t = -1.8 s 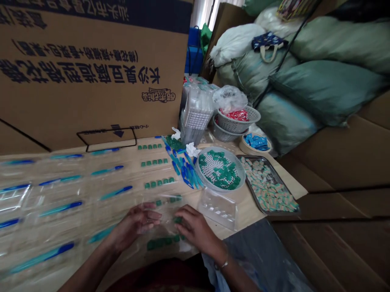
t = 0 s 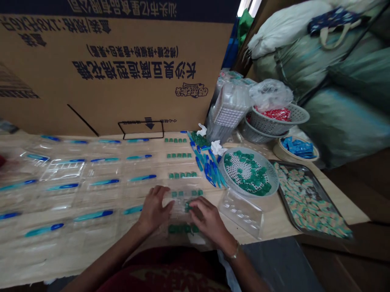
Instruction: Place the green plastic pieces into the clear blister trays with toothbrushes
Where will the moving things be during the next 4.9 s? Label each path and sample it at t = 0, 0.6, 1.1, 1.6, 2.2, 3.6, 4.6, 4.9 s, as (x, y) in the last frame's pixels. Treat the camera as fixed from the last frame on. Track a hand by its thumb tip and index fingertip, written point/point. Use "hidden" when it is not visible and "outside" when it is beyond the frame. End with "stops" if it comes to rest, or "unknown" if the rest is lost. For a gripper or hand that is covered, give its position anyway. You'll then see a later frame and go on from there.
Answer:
clear blister tray: (180, 208) (179, 204) (174, 198) (174, 198) (175, 204) (179, 198) (163, 203) (163, 203)
small green plastic piece: (193, 203) (193, 204) (172, 195) stops
small green plastic piece: (188, 208) (186, 203) (166, 195) stops
small green plastic piece: hidden hidden hidden hidden (180, 194) (159, 196) stops
left hand: (174, 204)/(173, 195) (173, 193)/(170, 191) (164, 185)/(162, 184) (160, 184)/(162, 182) (165, 187)/(167, 187) (165, 183)/(168, 180) (146, 185)/(140, 177) (171, 203)/(170, 207)
right hand: (191, 212)/(187, 212) (206, 191)/(204, 191) (240, 156)/(239, 157) (241, 158)/(238, 158) (181, 194)/(178, 195) (190, 207)/(187, 210) (229, 160)/(230, 157) (175, 209)/(173, 208)

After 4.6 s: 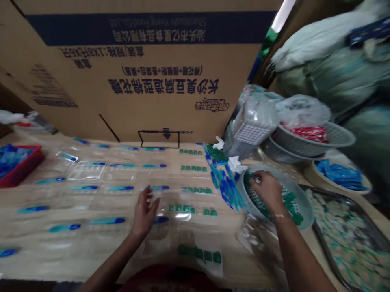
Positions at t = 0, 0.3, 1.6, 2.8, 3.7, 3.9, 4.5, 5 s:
small green plastic piece: hidden (184, 225) (165, 208) (160, 225) (162, 231) (161, 233) (159, 222) (165, 209)
left hand: (159, 199)/(154, 189) (184, 225)/(182, 228) (148, 209)/(153, 209) (158, 219)/(157, 233) (156, 232)/(158, 236) (155, 236)/(157, 241) (157, 225)/(157, 230) (148, 210)/(152, 209)
right hand: (249, 180)/(250, 177) (188, 231)/(186, 230) (165, 209)/(160, 209) (162, 229)/(159, 233) (163, 227)/(165, 230) (159, 236)/(165, 233) (165, 225)/(162, 226) (162, 213)/(159, 212)

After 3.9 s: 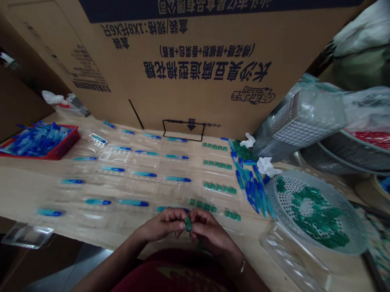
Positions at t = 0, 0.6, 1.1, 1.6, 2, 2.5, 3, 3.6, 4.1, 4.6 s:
small green plastic piece: (188, 224) (184, 213) (187, 200) (186, 197) (186, 197) (186, 197) (186, 197) (186, 197) (186, 197) hidden
small green plastic piece: hidden hidden hidden hidden (296, 183) (209, 212) (197, 233) (192, 226) (187, 222) (179, 197)
left hand: (186, 227)/(186, 231) (184, 216)/(183, 220) (171, 198)/(174, 197) (185, 196)/(188, 196) (189, 197)/(190, 193) (211, 217)/(204, 215) (196, 233)/(191, 236) (189, 227)/(182, 230) (184, 226)/(187, 206) (168, 200)/(172, 195)
right hand: (189, 227)/(192, 225) (191, 216)/(189, 217) (186, 203)/(183, 202) (297, 184)/(291, 183) (293, 181)/(293, 180) (213, 218)/(213, 214) (196, 241)/(205, 239) (197, 231)/(198, 232) (191, 224)/(194, 224) (183, 202)/(180, 205)

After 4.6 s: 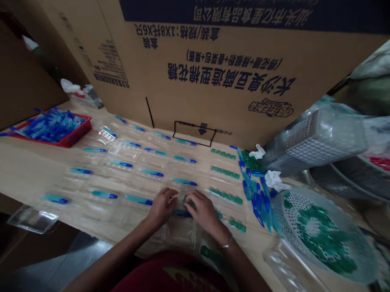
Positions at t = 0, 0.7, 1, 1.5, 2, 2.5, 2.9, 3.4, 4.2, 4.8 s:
clear blister tray: (193, 209) (184, 201) (184, 200) (215, 166) (214, 150) stops
small green plastic piece: hidden hidden hidden (229, 167) (222, 150) stops
small green plastic piece: hidden hidden hidden (222, 164) (218, 148) stops
small green plastic piece: hidden hidden hidden (216, 161) (213, 147) stops
small green plastic piece: hidden hidden hidden (211, 159) (209, 145) stops
small green plastic piece: (186, 200) (195, 178) (199, 169) (204, 156) (203, 151) (203, 146) stops
left hand: (175, 201)/(179, 197) (176, 193)/(176, 187) (180, 191)/(183, 190) (207, 154)/(211, 155) (207, 136)/(204, 136) (207, 155)/(206, 147) (245, 256)/(256, 249) (260, 284)/(276, 269) outside/(281, 272) outside/(290, 275)
right hand: (190, 206)/(188, 208) (188, 201)/(183, 204) (182, 202)/(175, 198) (258, 229)/(249, 218) (290, 278)/(298, 291) (295, 283)/(299, 291) (302, 290)/outside (302, 291)/outside (298, 291)/outside outside

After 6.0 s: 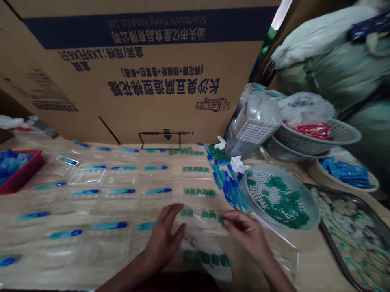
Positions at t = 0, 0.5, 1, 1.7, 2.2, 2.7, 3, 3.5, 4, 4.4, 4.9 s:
clear blister tray: (196, 238) (182, 250) (182, 250) (182, 250) (171, 248) (177, 239) (177, 239) (177, 239) (177, 239) (177, 239) (169, 235)
small green plastic piece: (221, 218) (190, 235) (184, 246) (187, 257) (186, 254) (188, 245) stops
small green plastic piece: hidden hidden hidden hidden hidden hidden hidden (241, 192) (188, 224) (185, 236) (178, 238)
left hand: (184, 225)/(185, 208) (191, 241)/(191, 234) (179, 247)/(187, 244) (176, 247)/(177, 243) (157, 217)/(159, 218) (160, 215)/(162, 212) (161, 213)/(162, 206) (189, 222)/(191, 215) (190, 228)/(189, 222) (178, 233)/(177, 227) (163, 219)/(166, 216)
right hand: (226, 218)/(224, 215) (193, 240)/(189, 234) (183, 252)/(184, 245) (190, 257)/(192, 253) (189, 249)/(184, 248) (256, 197)/(251, 197) (274, 183)/(270, 183) (241, 200)/(238, 197) (190, 228)/(193, 226) (186, 239)/(188, 240) (182, 239)/(181, 236)

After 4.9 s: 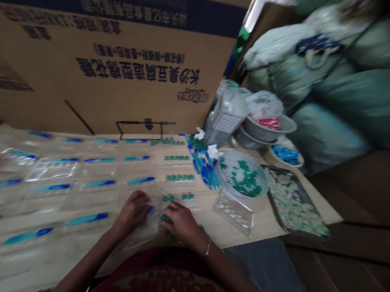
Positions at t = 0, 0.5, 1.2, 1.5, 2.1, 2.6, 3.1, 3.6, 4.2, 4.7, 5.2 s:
clear blister tray: (154, 217) (162, 219) (162, 219) (162, 219) (162, 219) (157, 213) (159, 216) (159, 216) (159, 216) (156, 209) (158, 207)
small green plastic piece: hidden hidden (233, 167) (183, 200) (165, 212) (158, 209) (160, 206) hidden hidden (157, 207) (160, 205)
small green plastic piece: hidden hidden hidden hidden hidden hidden hidden (177, 205) (154, 210) (153, 201) (156, 200)
left hand: (148, 204)/(151, 202) (162, 210)/(164, 208) (161, 206)/(165, 203) (182, 207)/(185, 198) (148, 206)/(151, 200) (152, 204)/(147, 198) (158, 203)/(151, 195) (158, 207)/(158, 204) (149, 211)/(151, 215) (152, 202)/(150, 203) (148, 199)/(145, 200)
right hand: (167, 218)/(166, 216) (240, 174)/(236, 171) (230, 169)/(228, 166) (185, 202)/(183, 200) (165, 214)/(166, 216) (191, 193)/(189, 192) (242, 160)/(239, 158) (181, 204)/(182, 199) (157, 214)/(155, 215) (184, 187)/(183, 187) (241, 162)/(241, 162)

